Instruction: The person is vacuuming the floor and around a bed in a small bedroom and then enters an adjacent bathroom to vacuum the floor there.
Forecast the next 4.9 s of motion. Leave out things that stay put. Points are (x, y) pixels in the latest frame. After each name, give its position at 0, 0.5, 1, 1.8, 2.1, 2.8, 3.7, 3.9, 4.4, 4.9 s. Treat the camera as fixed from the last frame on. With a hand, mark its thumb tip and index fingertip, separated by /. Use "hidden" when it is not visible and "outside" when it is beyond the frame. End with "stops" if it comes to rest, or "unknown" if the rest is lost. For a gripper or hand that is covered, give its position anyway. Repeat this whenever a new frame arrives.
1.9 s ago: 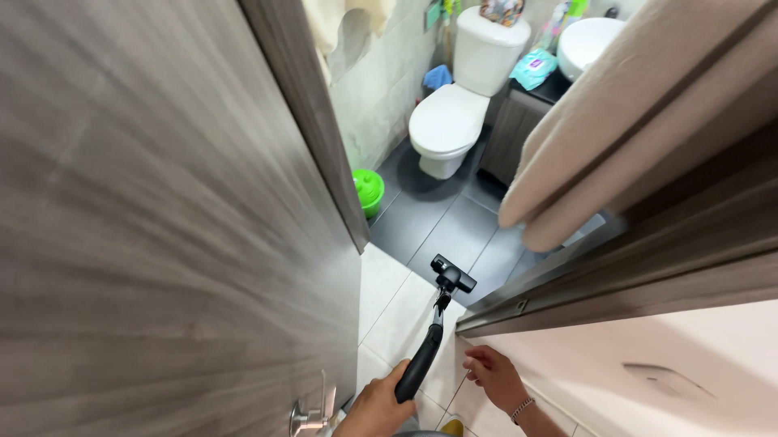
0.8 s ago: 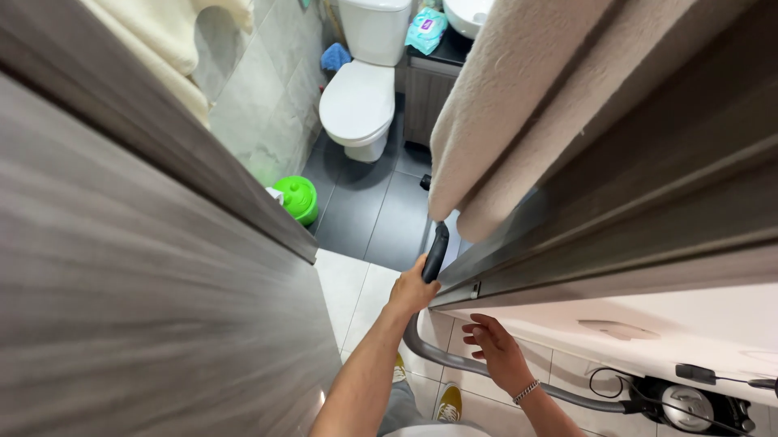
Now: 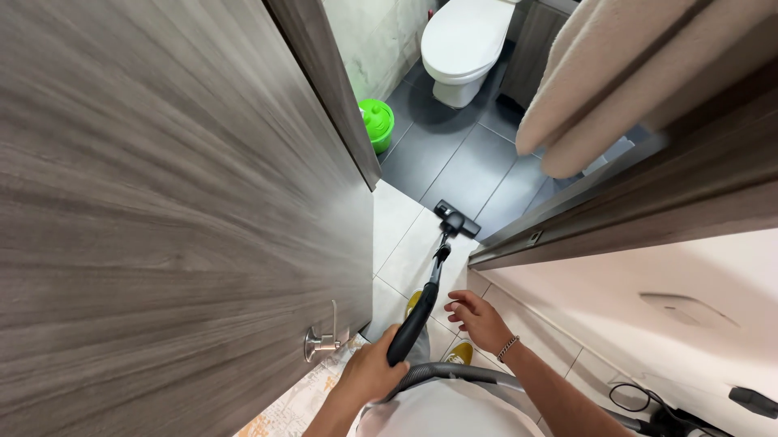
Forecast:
vacuum cleaner wand with black floor head and hose: (435, 277) (452, 225) (492, 158) (455, 208) (433, 252) (438, 201) (473, 132) (467, 146) (437, 220) (401, 262)
left hand: (406, 367)/(399, 322) (436, 298)/(423, 277) (475, 209)/(462, 202) (435, 278)/(419, 270) (410, 334)/(394, 327) (425, 269)/(410, 265) (460, 186)/(446, 184) (452, 204)/(439, 201) (420, 292)/(404, 285) (394, 345)/(376, 342)
right hand: (458, 305)/(450, 298) (476, 300)/(468, 295) (504, 284)/(497, 277) (477, 286)/(469, 280) (455, 298)/(446, 295) (477, 276)/(468, 271) (495, 244)/(493, 235) (492, 248)/(488, 237) (471, 273)/(464, 262) (456, 284)/(450, 274)

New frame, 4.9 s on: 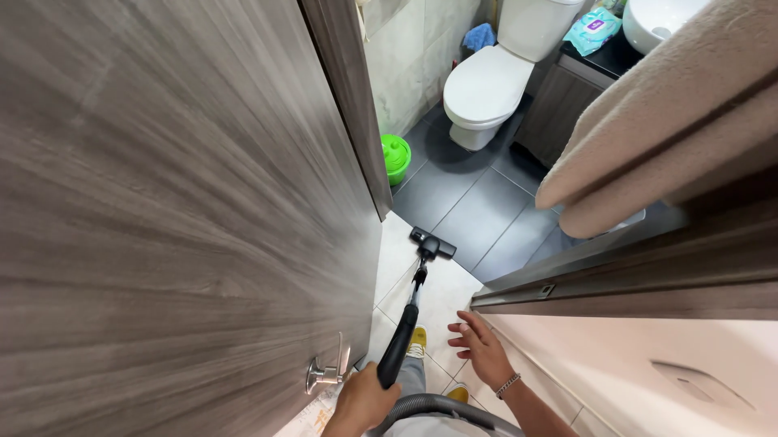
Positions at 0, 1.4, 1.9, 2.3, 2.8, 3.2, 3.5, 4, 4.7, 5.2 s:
vacuum cleaner wand with black floor head and hose: (413, 299) (456, 222) (419, 299) (407, 309) (428, 214) (447, 171) (443, 188) (460, 264) (469, 315) (431, 251)
left hand: (399, 384)/(381, 378) (444, 282)/(427, 277) (407, 389)/(388, 383) (403, 403)/(381, 400) (428, 274)/(414, 273) (451, 219)/(435, 221) (449, 238)/(433, 240) (478, 318)/(469, 332) (481, 371)/(479, 379) (431, 330)/(433, 339)
right hand: (465, 327)/(458, 315) (500, 327)/(492, 317) (452, 351)/(441, 344) (447, 346)/(436, 341) (485, 322)/(475, 317) (504, 315)/(493, 309) (494, 318)/(484, 312) (480, 344)/(482, 334) (493, 414)/(508, 388) (447, 328)/(458, 310)

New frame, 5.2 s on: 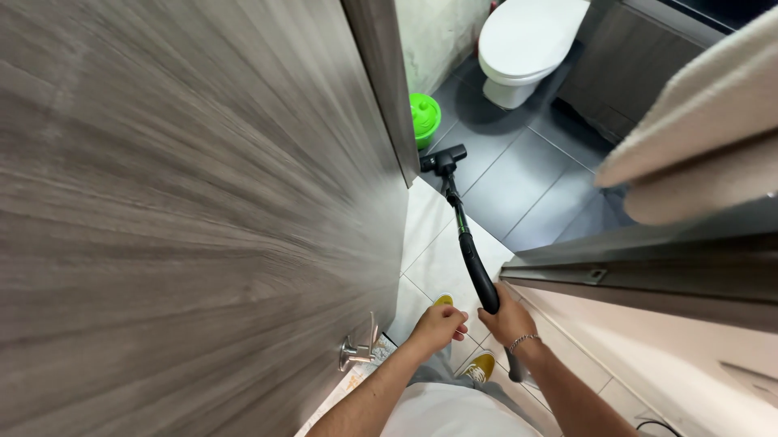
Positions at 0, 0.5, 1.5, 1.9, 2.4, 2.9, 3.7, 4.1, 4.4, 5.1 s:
vacuum cleaner wand with black floor head and hose: (463, 229) (469, 237) (532, 288) (497, 218) (472, 149) (464, 127) (503, 198) (531, 263) (527, 251) (471, 138)
left hand: (464, 314)/(465, 322) (461, 317)/(460, 326) (511, 348)/(512, 354) (493, 257)/(495, 264) (469, 189)/(471, 196) (455, 185)/(457, 193) (479, 230)/(480, 238) (500, 273)/(498, 282) (491, 275)/(490, 283) (459, 225)/(460, 232)
right hand: (480, 311)/(492, 292) (494, 319)/(502, 295) (548, 383)/(556, 370) (513, 295)/(519, 276) (504, 216)/(503, 201) (504, 178)/(499, 170) (519, 280)/(533, 277) (562, 363)/(575, 361) (555, 353)/(568, 348) (496, 203)/(501, 190)

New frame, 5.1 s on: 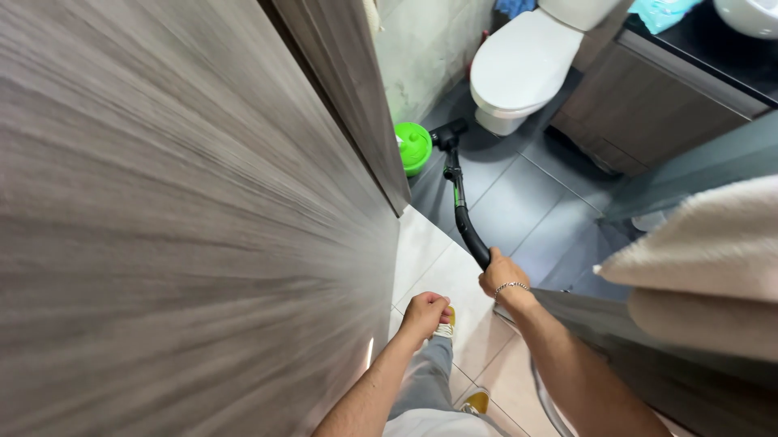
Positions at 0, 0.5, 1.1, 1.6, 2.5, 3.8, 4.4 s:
vacuum cleaner wand with black floor head and hose: (459, 202) (453, 199) (505, 313) (539, 433) outside outside outside
left hand: (447, 300)/(448, 306) (444, 283)/(446, 289) (464, 358)/(466, 362) outside outside (473, 436)/(451, 417) outside
right hand: (486, 275)/(491, 258) (488, 271)/(488, 254) (527, 409)/(542, 398) outside outside outside outside

